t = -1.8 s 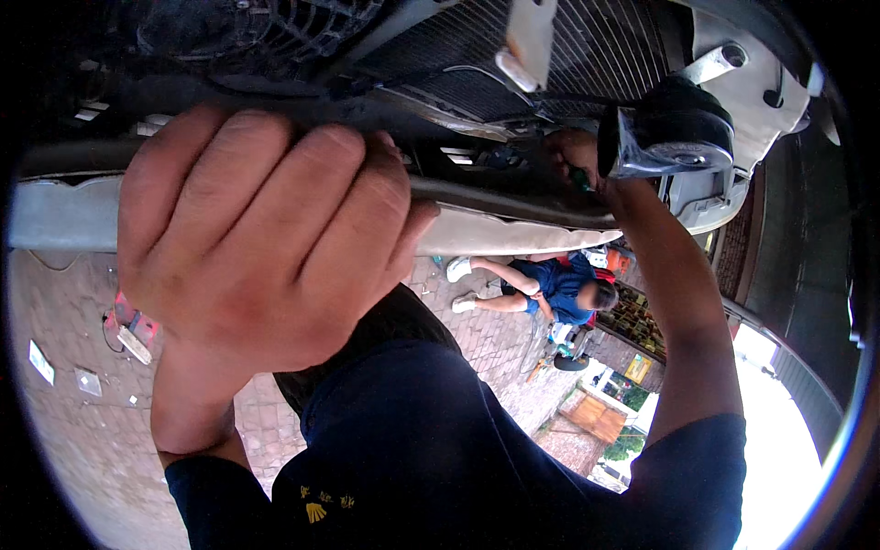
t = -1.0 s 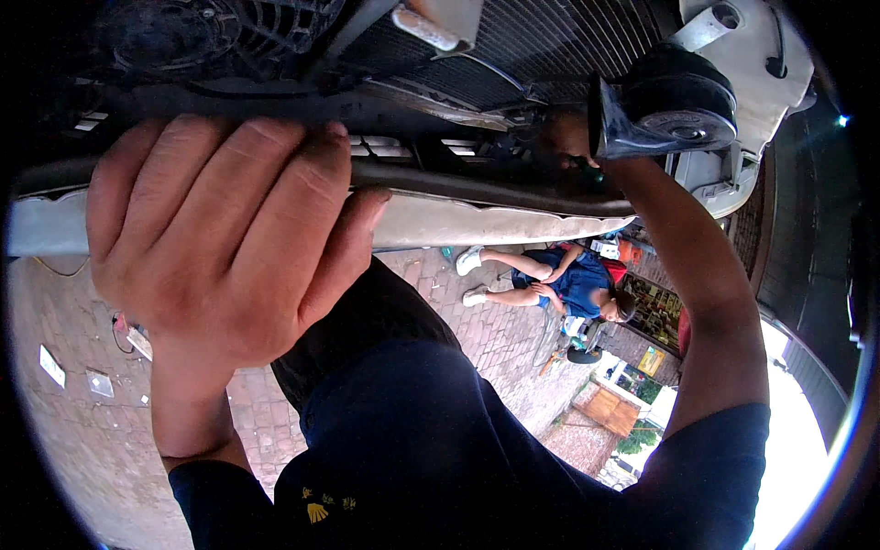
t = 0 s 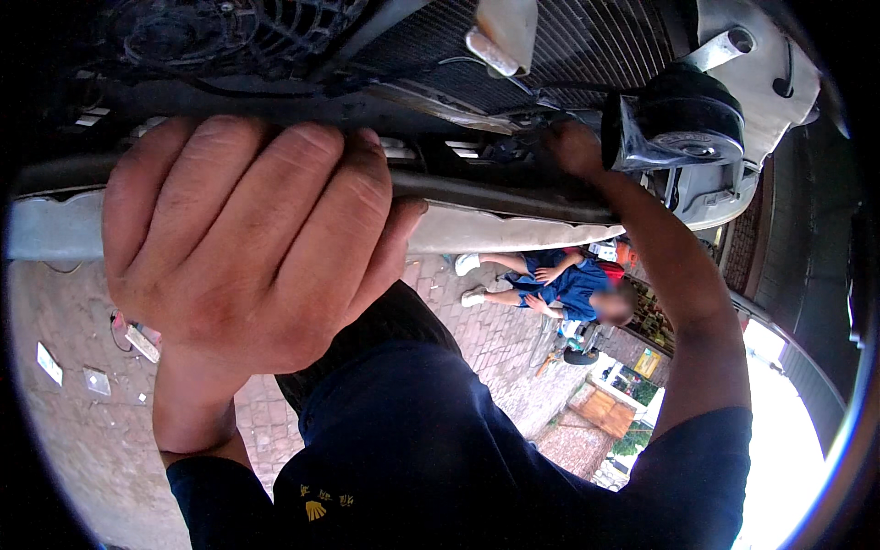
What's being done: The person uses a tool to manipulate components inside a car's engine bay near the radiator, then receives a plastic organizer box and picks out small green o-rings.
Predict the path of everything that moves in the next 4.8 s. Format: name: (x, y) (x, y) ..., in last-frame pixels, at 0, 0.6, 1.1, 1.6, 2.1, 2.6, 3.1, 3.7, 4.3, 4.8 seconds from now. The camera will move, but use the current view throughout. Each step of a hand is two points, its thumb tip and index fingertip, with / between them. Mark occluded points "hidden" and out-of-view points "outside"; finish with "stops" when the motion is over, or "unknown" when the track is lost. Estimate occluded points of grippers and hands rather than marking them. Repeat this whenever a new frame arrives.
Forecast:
green-handled screwdriver: hidden hidden hidden hidden (626, 306) (596, 340) (575, 327) (523, 331) (528, 323) (528, 319)
small rubber o-ring: hidden hidden hidden hidden hidden (605, 340) (578, 323) hidden hidden hidden
left hand: (376, 198)/(352, 142) (381, 202)/(351, 141) (388, 205)/(352, 146) (373, 198)/(349, 144) (567, 372)/(598, 325) (616, 347)/(607, 343) (583, 325)/(574, 324) (601, 236)/(608, 208) (538, 146)/(483, 109) (516, 134)/(429, 107)
right hand: (541, 133)/(550, 132) (542, 128)/(554, 136) (548, 128)/(555, 136) (563, 146)/(568, 140) (621, 316)/(613, 312) (593, 364)/(582, 342) (576, 331)/(578, 325) (546, 330)/(542, 333) (548, 325)/(544, 328) (547, 316)/(544, 318)

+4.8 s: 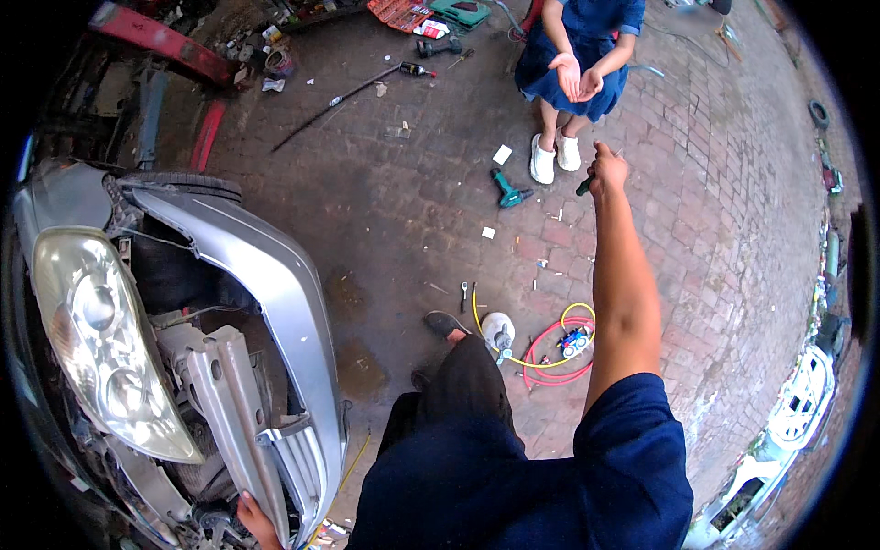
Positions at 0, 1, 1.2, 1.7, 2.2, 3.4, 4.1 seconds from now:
green-handled screwdriver: (586, 184) (545, 315) (495, 387) (254, 490) hidden (233, 367) (239, 381)
left hand: (244, 494)/(254, 495) (259, 496)/(263, 500) (254, 485)/(251, 489) (266, 528)/(249, 523) (264, 529)/(259, 530) stops
right hand: (595, 139)/(597, 147) (543, 295)/(546, 303) (472, 359)/(466, 367) (275, 497)/(265, 483) (225, 409)/(224, 396) (228, 370)/(237, 357) (232, 378)/(241, 370)

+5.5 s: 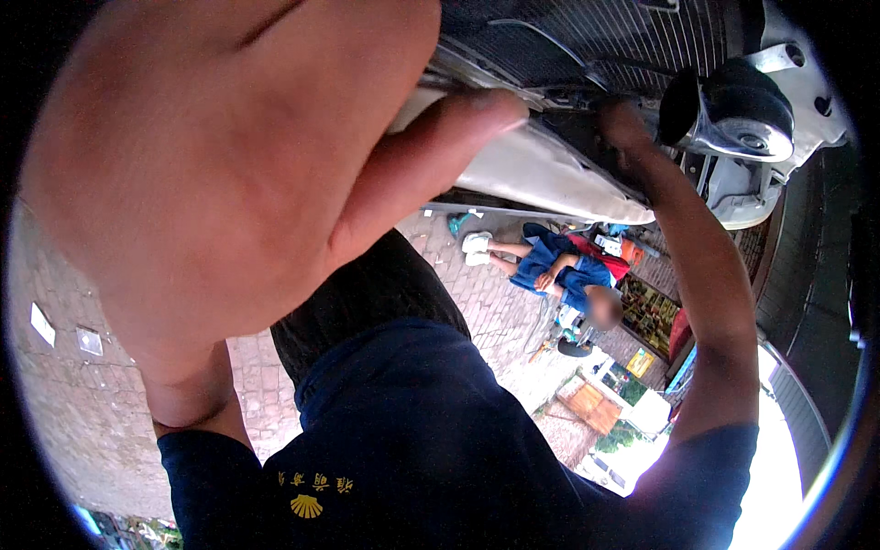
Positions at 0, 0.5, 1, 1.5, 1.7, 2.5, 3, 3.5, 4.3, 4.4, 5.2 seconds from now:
green-handled screwdriver: hidden hidden (645, 185) (583, 229) (561, 189) hidden hidden (498, 91) (509, 100) (508, 98) (497, 98)
left hand: (401, 94)/(376, 2) (399, 101)/(366, 19) (352, 67)/(336, 14) (627, 275)/(635, 221) (654, 239)/(658, 204) (562, 121)/(554, 84) (536, 93)/(528, 72) (543, 95)/(537, 72) stops
right hand: (590, 111)/(591, 121) (600, 118)/(597, 118) (653, 203)/(647, 193) (579, 243)/(586, 225) (563, 196)/(569, 181) (500, 143)/(504, 127) (476, 148)/(478, 136) (482, 146)/(481, 135) (514, 155)/(493, 131) (512, 154)/(490, 131) (485, 145)/(479, 129)

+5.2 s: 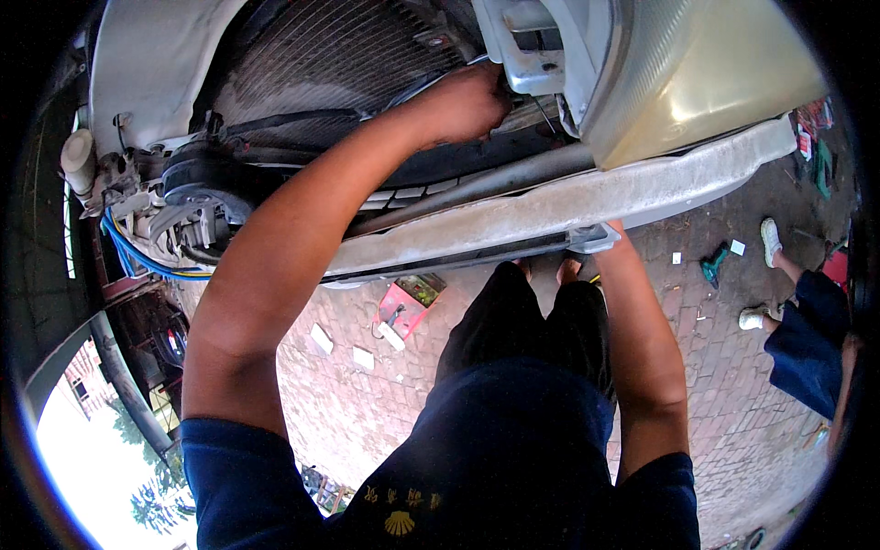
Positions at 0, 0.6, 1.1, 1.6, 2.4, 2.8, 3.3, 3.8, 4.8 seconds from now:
right hand: (562, 184)/(559, 167) (563, 179)/(565, 159) (565, 169)/(566, 149) (568, 163)/(569, 141) (572, 157)/(572, 136) (560, 169)/(560, 148) (559, 178)/(560, 158) (569, 190)/(571, 173) (591, 168)/(584, 144)

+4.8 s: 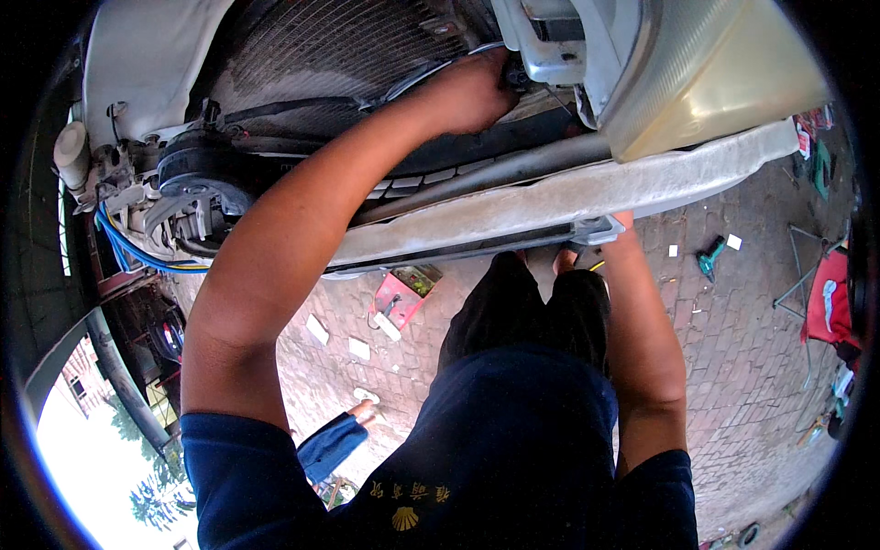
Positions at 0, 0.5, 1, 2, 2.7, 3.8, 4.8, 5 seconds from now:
green-handled screwdriver: (564, 107) (562, 109) (572, 110) (573, 104) (572, 100) (575, 98) (569, 90) (565, 87)
left hand: (509, 104)/(503, 77) (508, 102)/(514, 66) (516, 101)/(518, 64) (523, 88)/(505, 79) (527, 89)/(514, 57) (534, 89)/(524, 56) (541, 86)/(517, 57) (543, 84)/(519, 57)
right hand: (591, 159)/(583, 135) (590, 157)/(579, 131) (618, 161)/(594, 139) (602, 148)/(594, 127) (607, 145)/(599, 120) (611, 136)/(591, 121) (609, 116)/(594, 100) (619, 115)/(604, 99)

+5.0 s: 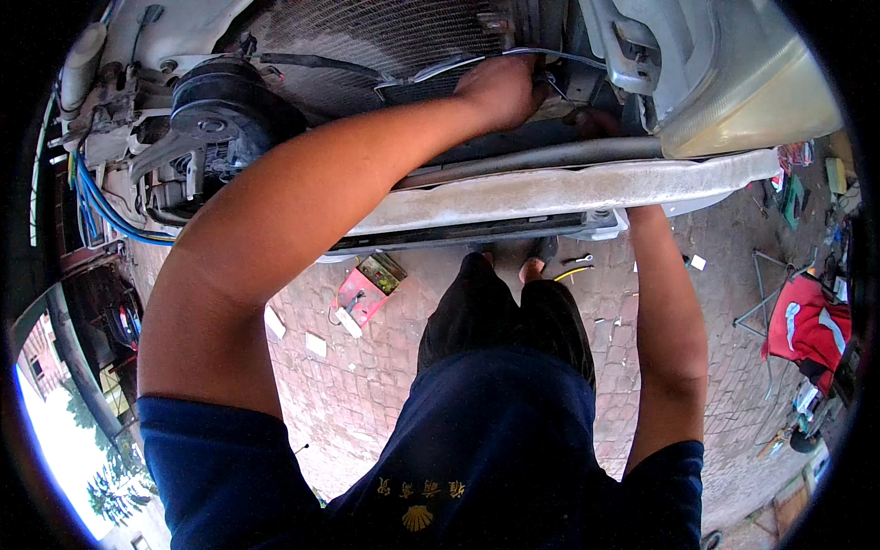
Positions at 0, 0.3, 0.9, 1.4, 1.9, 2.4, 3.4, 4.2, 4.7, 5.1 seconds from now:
green-handled screwdriver: (565, 100) (565, 99) (566, 106) (565, 120) (567, 113) (571, 115) stops
right hand: (613, 132)/(600, 116) (610, 120)/(596, 110) (598, 147)/(586, 137) (581, 156)/(574, 143) (585, 161)/(578, 147) (586, 161)/(579, 146) (598, 153)/(587, 135) (625, 147)/(601, 135) (638, 144)/(610, 125) (585, 160)/(585, 138)

